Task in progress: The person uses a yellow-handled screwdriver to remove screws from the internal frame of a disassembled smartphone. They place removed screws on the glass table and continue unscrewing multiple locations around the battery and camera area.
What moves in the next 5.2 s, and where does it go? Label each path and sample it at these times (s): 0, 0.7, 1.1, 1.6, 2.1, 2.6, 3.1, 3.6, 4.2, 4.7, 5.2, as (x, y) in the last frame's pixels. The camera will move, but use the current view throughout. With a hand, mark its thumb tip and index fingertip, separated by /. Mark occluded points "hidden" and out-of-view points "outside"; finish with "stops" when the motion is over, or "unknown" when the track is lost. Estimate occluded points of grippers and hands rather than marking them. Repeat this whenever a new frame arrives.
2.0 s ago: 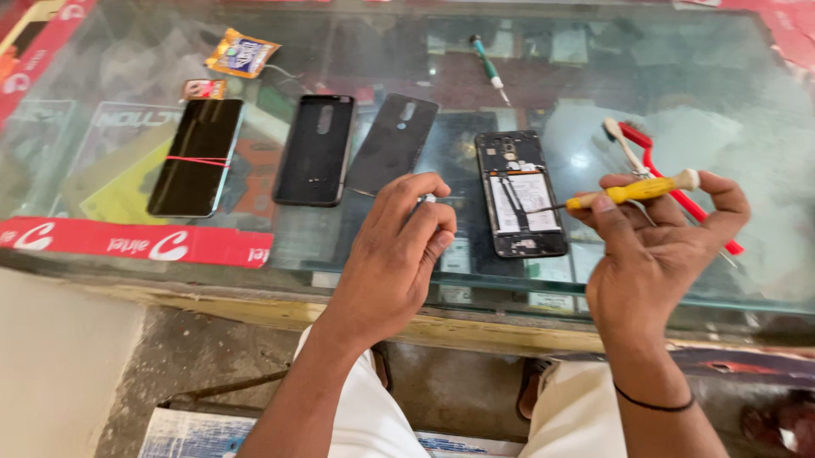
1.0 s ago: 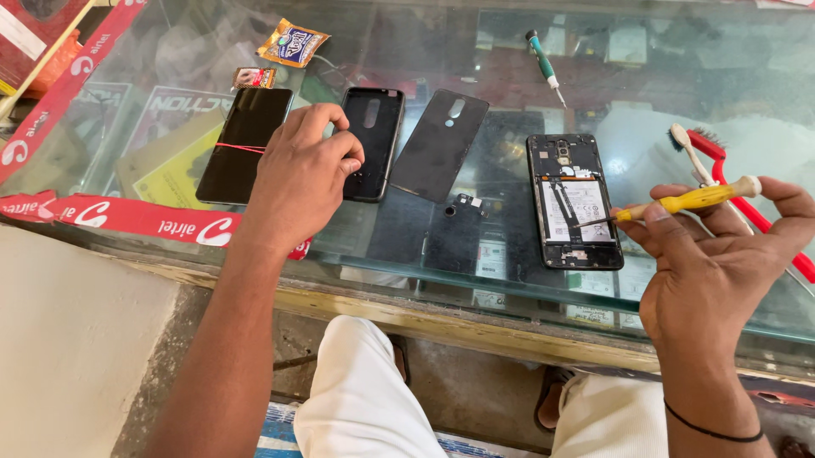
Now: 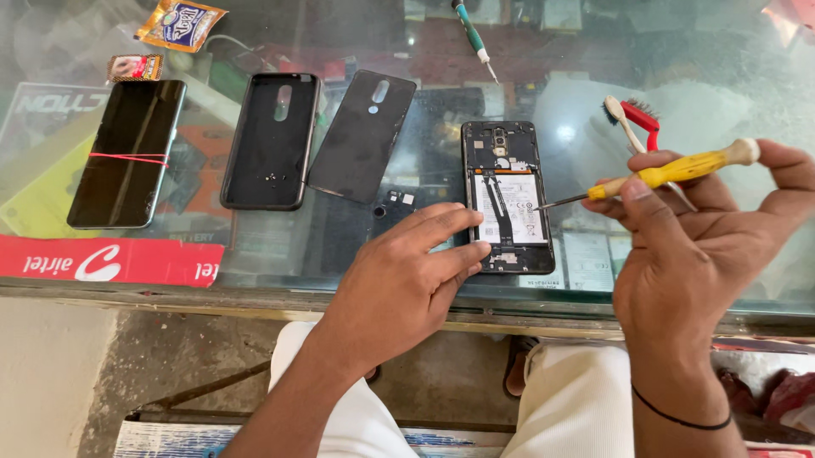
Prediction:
yellow-handled screwdriver: (656, 176) (649, 175) (640, 172) (617, 91) (584, 104) (571, 110) (561, 101) (569, 103) (560, 107) (568, 101) (560, 106)
left hand: (474, 271)/(483, 251) (500, 122)/(502, 114) (494, 140)/(508, 125) (498, 141)/(510, 129) (500, 136)/(511, 125) stops
right hand: (639, 185)/(750, 148) (636, 174)/(725, 126) (628, 168)/(718, 126) (608, 107)/(688, 30) (567, 124)/(646, 51) (538, 141)/(629, 52) (530, 137)/(603, 38) (547, 132)/(623, 43) (529, 167)/(614, 45) (538, 139)/(614, 45) (537, 154)/(598, 49)

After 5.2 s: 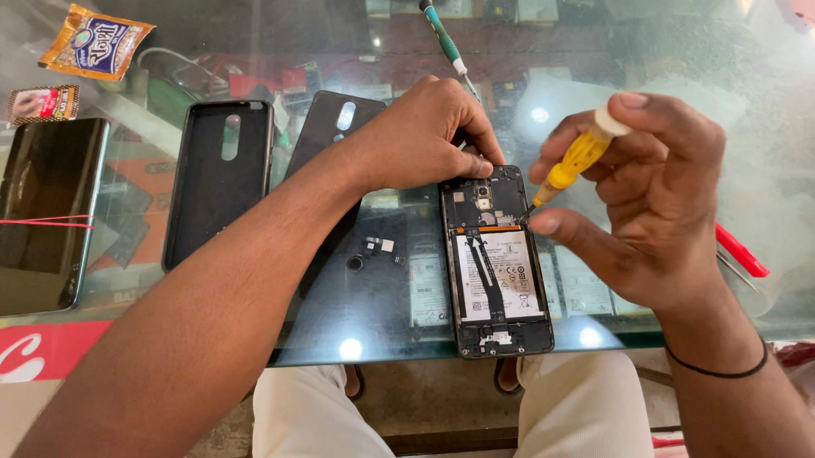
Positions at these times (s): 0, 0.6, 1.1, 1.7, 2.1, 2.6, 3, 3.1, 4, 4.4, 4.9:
yellow-handled screwdriver: (567, 170) (577, 173) (582, 163) (585, 166) (591, 164) (585, 167) (581, 172) (579, 174) (576, 173) (577, 171) (586, 167)
right hand: (538, 218)/(617, 111) (551, 208)/(649, 102) (573, 180)/(650, 90) (571, 182)/(656, 92) (576, 181)/(667, 97) (571, 182)/(651, 101) (570, 187)/(642, 114) (569, 191)/(639, 115) (541, 203)/(644, 112) (546, 203)/(641, 116) (557, 192)/(657, 110)

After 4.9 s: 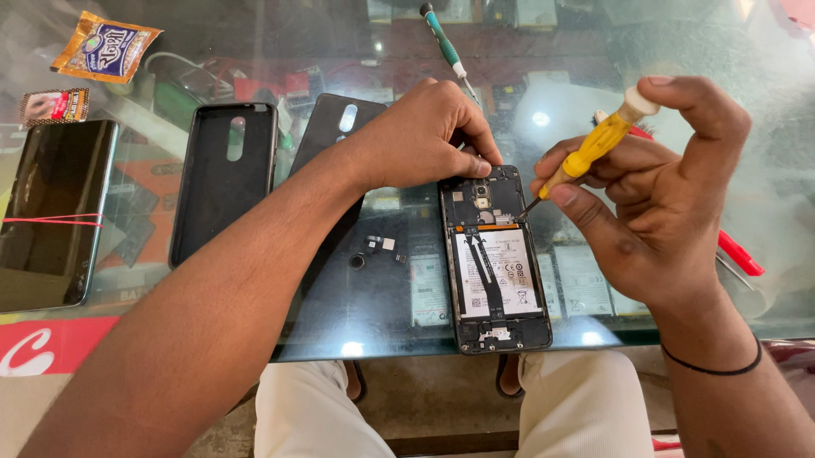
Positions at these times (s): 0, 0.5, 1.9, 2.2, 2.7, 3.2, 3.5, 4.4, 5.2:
yellow-handled screwdriver: (581, 160) (581, 162) (577, 166) (577, 165) (575, 165) (591, 152) (597, 148) (580, 169) (584, 155)
right hand: (553, 186)/(647, 103) (555, 188)/(649, 104) (547, 192)/(650, 113) (549, 191)/(648, 112) (540, 200)/(642, 105) (551, 172)/(651, 93) (564, 163)/(664, 86) (565, 195)/(653, 114) (571, 182)/(666, 97)

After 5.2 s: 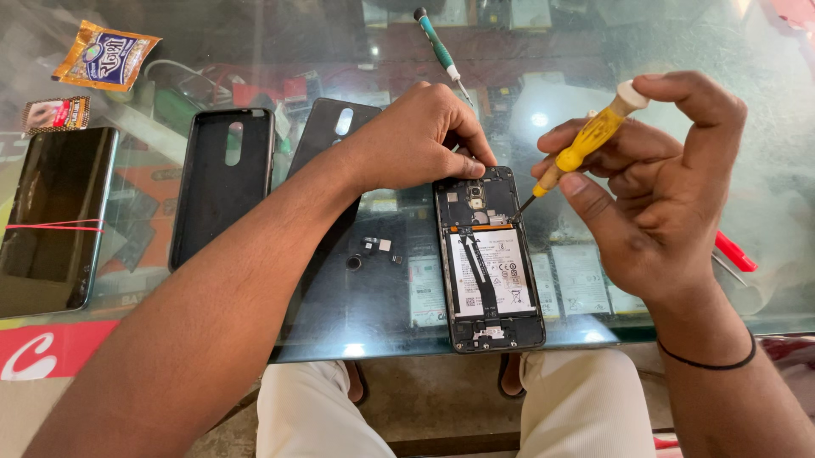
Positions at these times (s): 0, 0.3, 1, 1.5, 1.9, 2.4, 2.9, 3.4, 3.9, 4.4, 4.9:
yellow-handled screwdriver: (573, 155) (574, 150) (580, 153) (583, 152) (583, 154) (581, 156) (583, 155) (585, 155) (631, 111) (608, 63) (608, 60)
left hand: (482, 172)/(492, 163) (482, 172)/(492, 163) (483, 172)/(491, 165) (483, 173)/(493, 164) (483, 173)/(493, 164) (484, 173)/(491, 164) (484, 173)/(491, 164) (482, 172)/(492, 163) (481, 170)/(488, 162) (504, 216)/(512, 218) (498, 220)/(503, 224)
right hand: (561, 181)/(650, 97) (551, 172)/(642, 101) (564, 169)/(646, 101) (564, 165)/(654, 98) (566, 165)/(654, 98) (561, 166)/(648, 103) (567, 166)/(656, 103) (568, 164)/(658, 100) (617, 127)/(720, 48) (610, 76)/outside (614, 75)/(668, 13)

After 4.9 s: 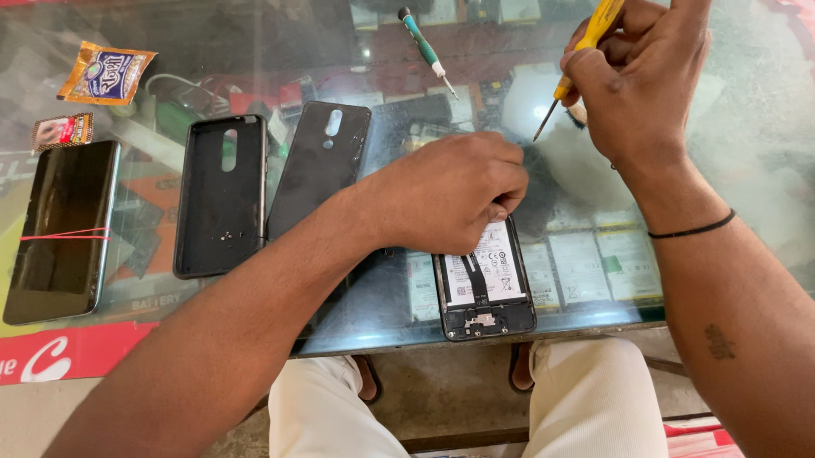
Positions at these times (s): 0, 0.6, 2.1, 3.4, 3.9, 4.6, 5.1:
yellow-handled screwdriver: (587, 46) (590, 42) (575, 44) (501, 130) (481, 150) (489, 151) (488, 154)
left hand: (485, 209)/(490, 213) (403, 107)/(385, 101) (456, 169)/(467, 138) (447, 158)/(477, 147) (449, 163)/(478, 156) (451, 165)/(481, 159) (452, 166)/(493, 158)
right hand: (594, 61)/outside (599, 57)/outside (580, 66)/outside (488, 150)/(548, 60) (477, 180)/(514, 77) (491, 184)/(532, 89) (473, 197)/(524, 77)

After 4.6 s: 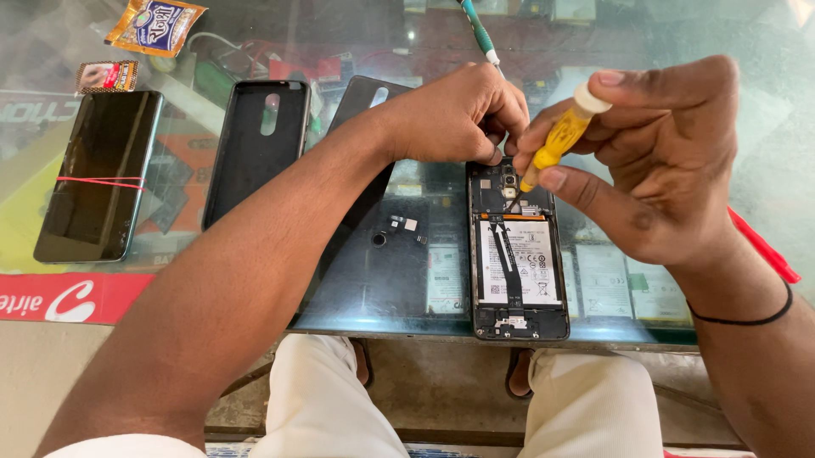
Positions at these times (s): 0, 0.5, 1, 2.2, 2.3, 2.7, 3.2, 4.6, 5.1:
yellow-handled screwdriver: (550, 153) (550, 155) (552, 146) (554, 146) (552, 144) (558, 142) (558, 136) stops
left hand: (495, 162)/(527, 160) (497, 163)/(540, 160) (503, 161)/(542, 158) (505, 162)/(541, 159) (503, 162)/(537, 159) (498, 157)/(547, 158) (500, 154)/(548, 157) (502, 156)/(530, 157) (503, 154)/(529, 157)
right hand: (543, 187)/(611, 93) (523, 198)/(609, 79) (523, 184)/(608, 72) (529, 185)/(613, 72) (537, 180)/(615, 72) (541, 172)/(623, 69) (549, 165)/(627, 61) (546, 155)/(642, 63) (541, 155)/(638, 71)

